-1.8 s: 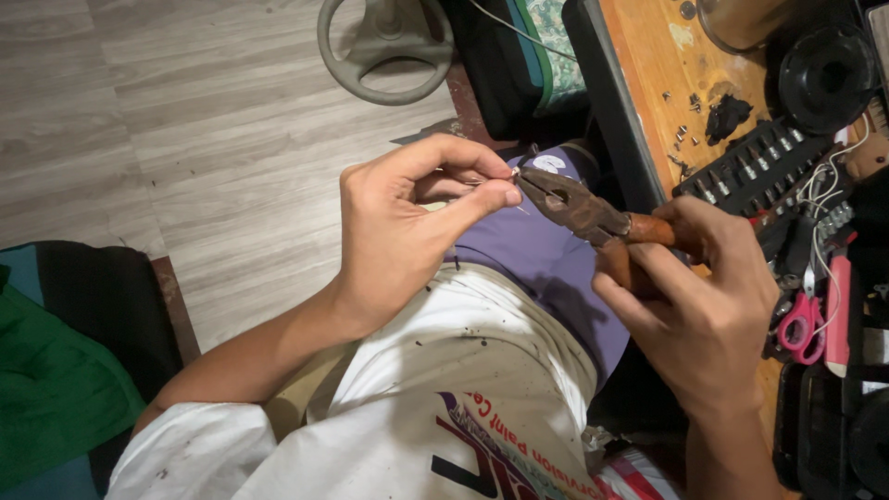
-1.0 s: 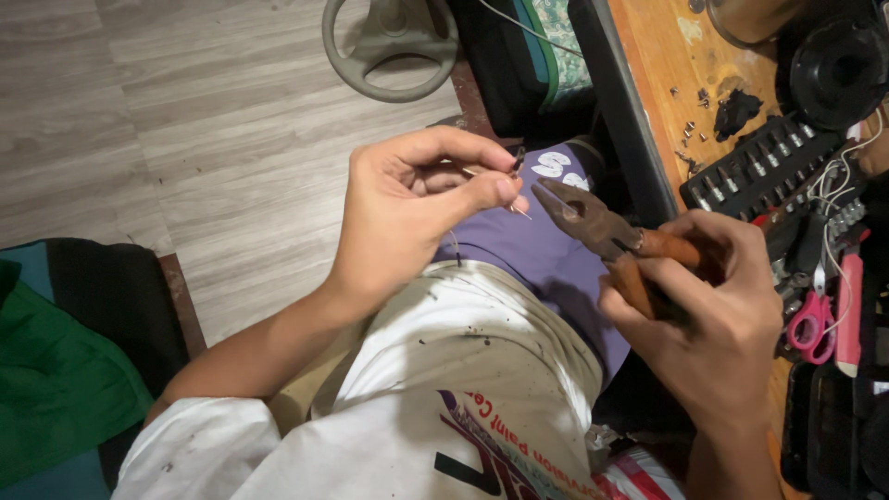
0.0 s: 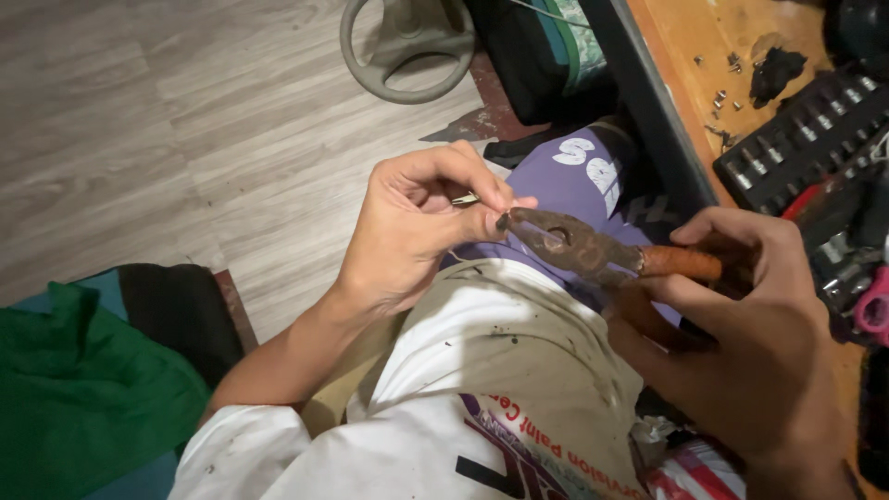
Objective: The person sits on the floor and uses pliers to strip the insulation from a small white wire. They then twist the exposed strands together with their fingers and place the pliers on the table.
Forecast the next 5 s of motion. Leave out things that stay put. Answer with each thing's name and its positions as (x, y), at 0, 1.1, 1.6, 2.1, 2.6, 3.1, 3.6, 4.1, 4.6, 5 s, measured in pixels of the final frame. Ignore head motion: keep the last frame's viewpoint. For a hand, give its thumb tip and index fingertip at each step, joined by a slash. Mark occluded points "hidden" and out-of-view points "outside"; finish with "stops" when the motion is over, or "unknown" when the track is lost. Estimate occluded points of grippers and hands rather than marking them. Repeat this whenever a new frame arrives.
rusty pliers with orange handles: (615, 261) (630, 286) (622, 288) (626, 296) (625, 306) (749, 281) (758, 94) outside (762, 6) outside
small white wire: (495, 219) (509, 237) (493, 230) (503, 242) (503, 258) (531, 209) (495, 222) (472, 172) (475, 174) (485, 167)
left hand: (502, 221)/(491, 203) (511, 234)/(509, 217) (501, 220)/(502, 209) (508, 228)/(501, 227) (510, 250)/(507, 237) (537, 196)/(532, 205) (508, 195)/(520, 191) (467, 174)/(470, 160) (471, 166)/(476, 156) (479, 163)/(487, 157)
right hand: (619, 310)/(643, 271) (635, 328)/(662, 319) (631, 345)/(660, 320) (634, 345)/(666, 340) (633, 352)/(656, 329) (680, 345)/(705, 306) (735, 166)/(765, 148) (761, 19)/(769, 0) (748, 38)/(790, 17) (777, 12)/outside

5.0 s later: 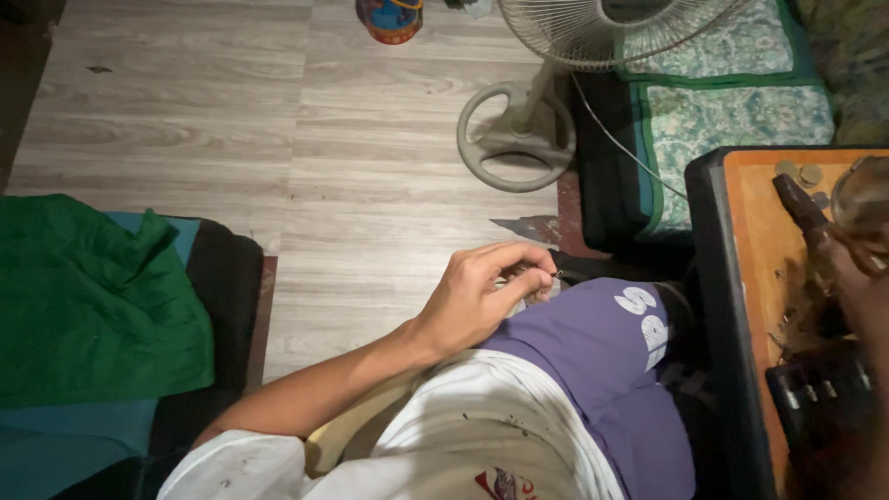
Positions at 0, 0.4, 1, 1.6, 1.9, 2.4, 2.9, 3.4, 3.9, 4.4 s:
rusty pliers with orange handles: (818, 231) (832, 216) stops
small white wire: (547, 281) (566, 308) (571, 307) (580, 301) (586, 300) (588, 311) (585, 310) (590, 308) (592, 319) (579, 311)
left hand: (544, 275)/(551, 273) (567, 300)/(577, 298) (570, 296)/(581, 291) (576, 306)/(576, 294) (582, 309)/(584, 290) (578, 310)/(591, 292) (584, 308)/(584, 294) (587, 309)/(583, 296) (593, 313)/(596, 298) (580, 300)/(582, 288)
right hand: (819, 246)/(845, 241) (596, 298)/(598, 271) (593, 297)/(596, 290) (596, 296)/(603, 294) (588, 310)/(592, 292) (601, 307)/(606, 300) (595, 307)/(602, 300) (594, 305)/(603, 300) (596, 307)/(602, 302) (588, 307)/(598, 297)

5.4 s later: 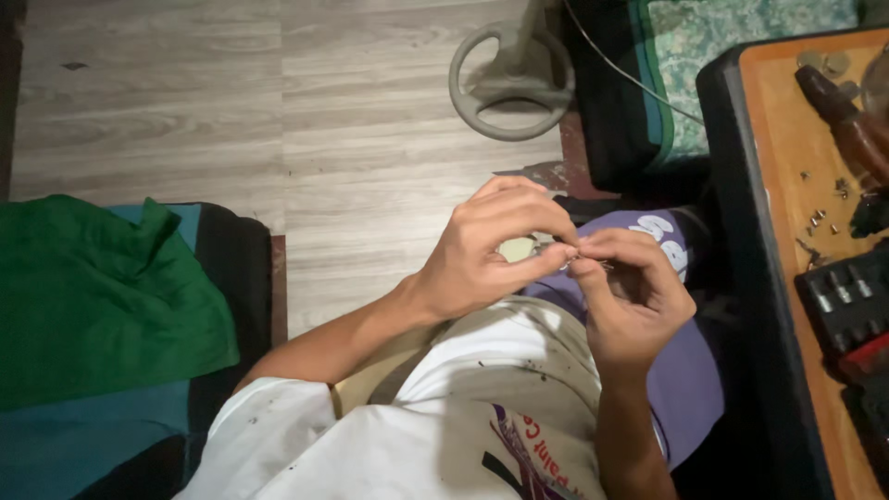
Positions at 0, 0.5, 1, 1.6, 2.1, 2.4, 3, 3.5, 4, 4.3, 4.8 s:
small white wire: (569, 261) (573, 257) (573, 264) (572, 267) (574, 267) (574, 269) (572, 280) (573, 277) (574, 282) stops
left hand: (568, 253)/(566, 241) (568, 256)/(568, 247) (568, 255)/(565, 244) (566, 259)/(565, 247) (567, 258)/(567, 246) (569, 261)/(568, 250) (568, 272)/(573, 257) (573, 267)/(573, 254) (574, 271)/(577, 253) stops

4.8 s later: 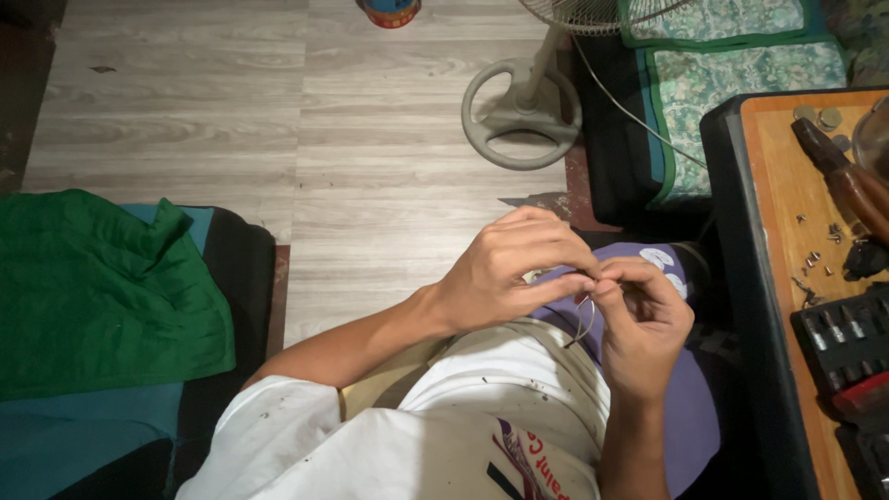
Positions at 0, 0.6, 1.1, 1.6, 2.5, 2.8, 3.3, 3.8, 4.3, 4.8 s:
small white wire: (586, 299) (589, 301) (589, 301) (590, 300) (583, 292) (580, 272) (581, 287) stops
left hand: (592, 290)/(594, 274) (592, 291)/(595, 275) (591, 291)/(594, 272) (591, 293)/(593, 274) (567, 263)/(581, 248) (570, 262)/(578, 246) (572, 268)/(581, 253) (575, 273)/(579, 256) stops
right hand: (600, 279)/(604, 275) (600, 281)/(607, 278) (602, 280)/(609, 276) (600, 282)/(609, 278) (594, 270)/(603, 258) (586, 266)/(598, 255) (585, 269)/(595, 257) stops

